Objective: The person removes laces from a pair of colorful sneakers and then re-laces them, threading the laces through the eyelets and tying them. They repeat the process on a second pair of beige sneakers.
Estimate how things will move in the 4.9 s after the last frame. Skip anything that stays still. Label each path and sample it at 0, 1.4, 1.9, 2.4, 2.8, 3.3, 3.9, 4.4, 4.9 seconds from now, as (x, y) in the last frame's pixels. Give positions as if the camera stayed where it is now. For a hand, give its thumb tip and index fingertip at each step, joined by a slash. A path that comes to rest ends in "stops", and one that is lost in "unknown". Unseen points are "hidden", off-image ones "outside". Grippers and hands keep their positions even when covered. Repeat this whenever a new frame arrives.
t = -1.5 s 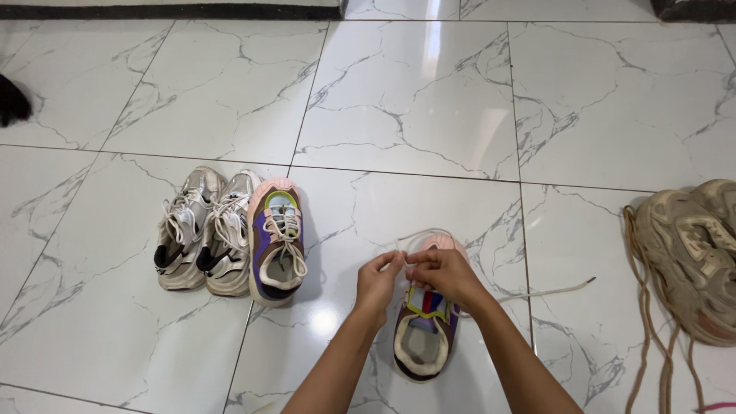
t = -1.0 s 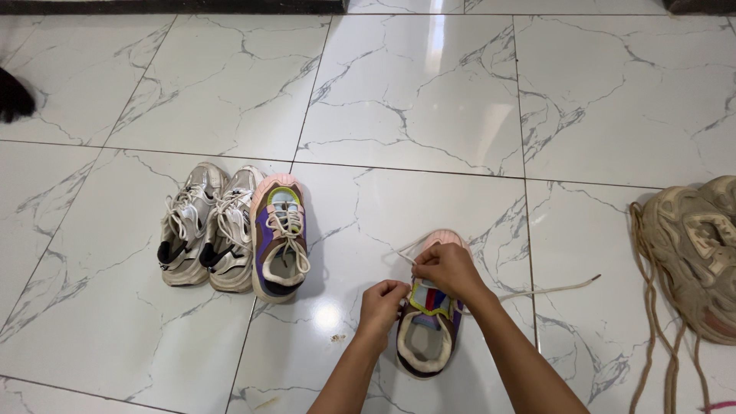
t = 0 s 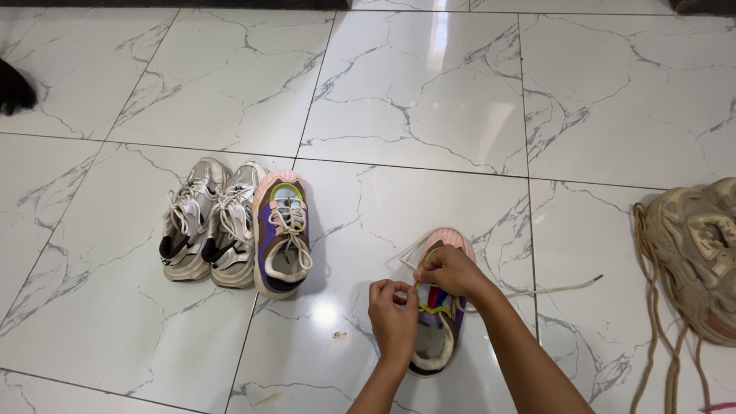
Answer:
purple and pink sneaker: (437, 306) (453, 348) (430, 305) (429, 302) (429, 302) (439, 294) stops
white shoelace: (416, 277) (455, 321) (450, 295) (443, 287) (430, 266) (435, 283) (442, 277) stops
left hand: (414, 289)/(410, 292) (378, 365)/(374, 368) (440, 334)/(443, 322) (457, 371)/(455, 353) (402, 236)/(405, 237) (442, 332)/(441, 324) (448, 312)/(441, 299) (447, 312)/(439, 301) (446, 311)/(445, 308)
right hand: (417, 277)/(426, 282) (474, 305)/(468, 309) (521, 257)/(510, 265) (485, 321)/(483, 313) (588, 211)/(579, 226) (488, 290)/(475, 301) (456, 296)/(457, 291) (460, 292)/(466, 288) (457, 292)/(468, 289)

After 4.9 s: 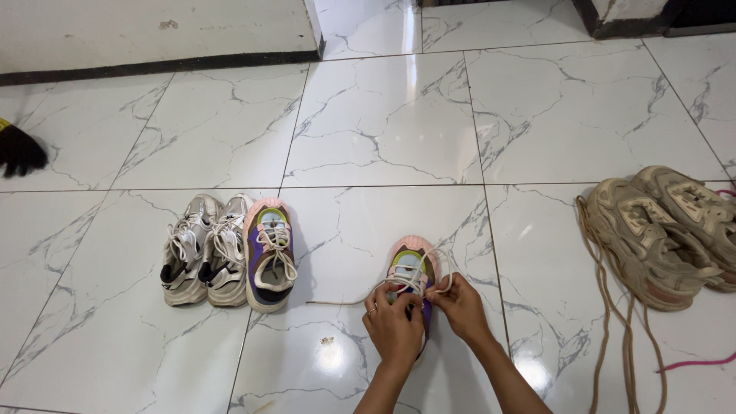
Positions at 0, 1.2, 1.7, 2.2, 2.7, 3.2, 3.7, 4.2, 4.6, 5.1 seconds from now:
purple and pink sneaker: (411, 290) hidden hidden (403, 262) (405, 293) (407, 288) (407, 291) (403, 300) stops
white shoelace: (415, 277) hidden hidden hidden (407, 279) (409, 275) (407, 285) (407, 288) (384, 274) (391, 282)

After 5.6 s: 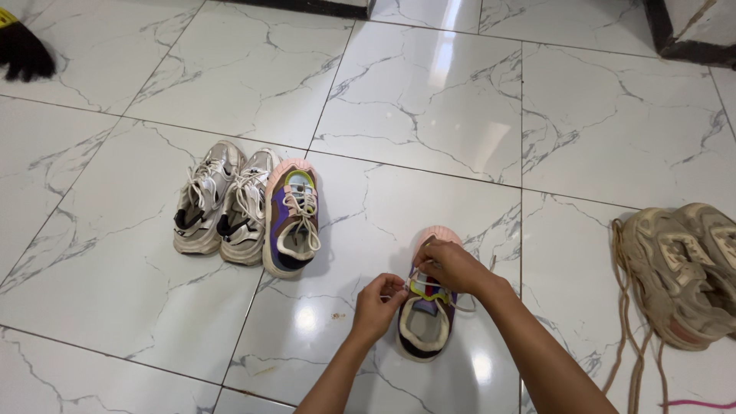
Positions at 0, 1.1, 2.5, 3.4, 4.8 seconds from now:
white shoelace: (420, 283) (417, 289) (437, 276) (423, 293) (434, 285)
left hand: (404, 290)/(401, 284) (407, 291)/(403, 295) (443, 235)/(457, 235) (334, 310)/(328, 307) (434, 281)/(442, 275)
right hand: (421, 268)/(419, 266) (411, 282)/(411, 280) (449, 295)/(442, 290) (497, 309)/(510, 313) (442, 278)/(437, 273)

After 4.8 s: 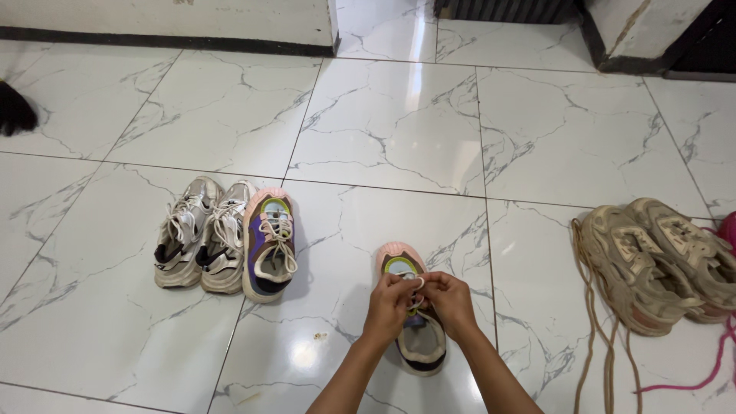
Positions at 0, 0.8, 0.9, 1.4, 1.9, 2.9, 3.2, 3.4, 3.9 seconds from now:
purple and pink sneaker: (413, 309) (413, 309) (413, 309) (411, 302) (361, 241) (310, 223) stops
purple and pink sneaker: (269, 245) (269, 245) (269, 245) (269, 245) (297, 226) (264, 221) stops
white shoelace: (414, 293) (407, 293) (407, 292) (410, 294) (363, 229) (302, 213) stops
beige sneaker: (628, 269) (628, 269) (628, 269) (628, 269) (618, 258) (601, 238) (623, 259) (622, 254) (430, 232)
beige sneaker: (685, 255) (685, 255) (685, 255) (685, 255) (677, 242) (666, 223) (688, 238) (678, 245) (479, 229)
left hand: (411, 289)/(419, 282) (397, 284)/(393, 277) (401, 285)/(399, 278) (354, 278)/(338, 268) (306, 273)/(293, 258) (464, 283)/(461, 260) (454, 299)/(453, 279) (425, 300)/(421, 282) (449, 272)/(412, 247)
right hand: (421, 286)/(417, 282) (413, 295)/(416, 286) (412, 293)/(416, 284) (428, 319)/(445, 295) (371, 261)/(388, 229) (625, 265)/(640, 252) (646, 282)/(682, 272) (653, 270)/(689, 275) (462, 272)/(478, 272)

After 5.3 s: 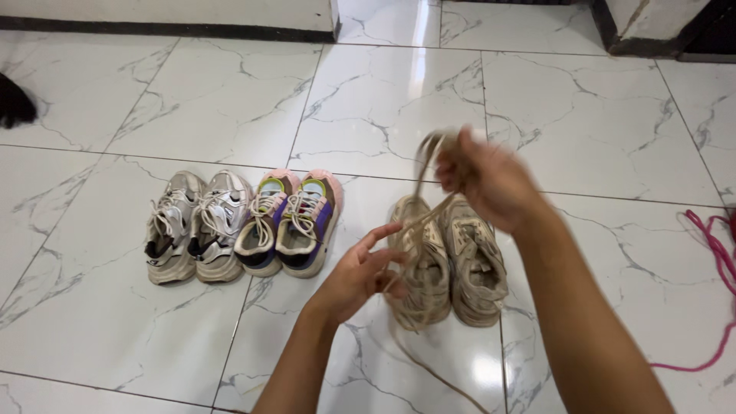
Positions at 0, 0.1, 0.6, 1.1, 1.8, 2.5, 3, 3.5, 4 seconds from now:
beige sneaker: (419, 265) (419, 265) (419, 265) (419, 265) (419, 265) (419, 265) (423, 253) stops
beige sneaker: (476, 262) (474, 266) (510, 249) stops
tan shoelace: (423, 213) (403, 216) (398, 220) (370, 192) (416, 162) (419, 155) (388, 179) stops
tan shoelace: (412, 351) (393, 336) (386, 308) stops
left hand: (376, 251)/(397, 236) (379, 247)/(384, 238) (401, 208)/(404, 200) (341, 187)/(342, 188) (172, 167)/(178, 168) (373, 110)/(382, 122) (424, 221)/(419, 226) stops
right hand: (463, 140)/(454, 161) (450, 207)/(445, 207) (414, 241)/(409, 208) (416, 201)/(404, 208) (676, 170)/(668, 191) (478, 180)/(478, 201) (446, 202)/(432, 205) (432, 207)/(431, 205) (431, 215)/(435, 212)

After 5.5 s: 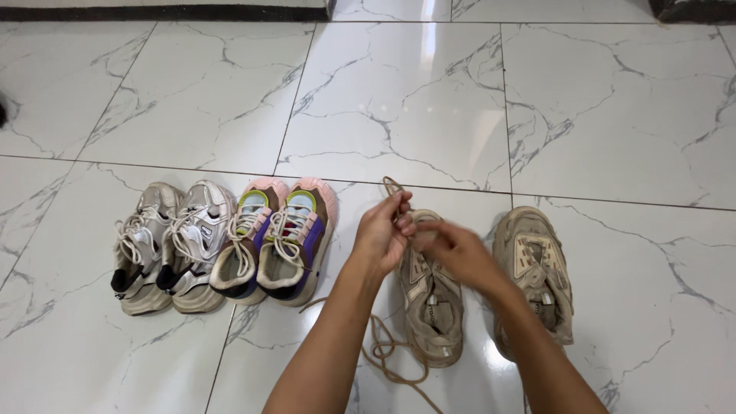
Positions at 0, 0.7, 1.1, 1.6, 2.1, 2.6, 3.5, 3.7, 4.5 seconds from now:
beige sneaker: (430, 290) (430, 290) (432, 288) (433, 289) (433, 290) (432, 290) (435, 293) (436, 293) (440, 305)
tan shoelace: (396, 198) (393, 199) (399, 194) (399, 198) (399, 198) (399, 197) (407, 199) (406, 199) (398, 229)
left hand: (396, 189)/(411, 194) (409, 241)/(412, 239) (414, 237)/(411, 233) (414, 236)/(411, 228) (415, 235)/(412, 226) (415, 235)/(412, 226) (420, 248)/(421, 248) (419, 255)/(422, 251) (452, 259)/(456, 261)
right hand: (430, 237)/(419, 239) (416, 233)/(422, 230) (419, 263)/(426, 247) (419, 262)/(426, 249) (420, 261)/(425, 250) (420, 261)/(425, 250) (424, 261)/(430, 257) (424, 264)/(429, 259) (456, 242)/(455, 230)

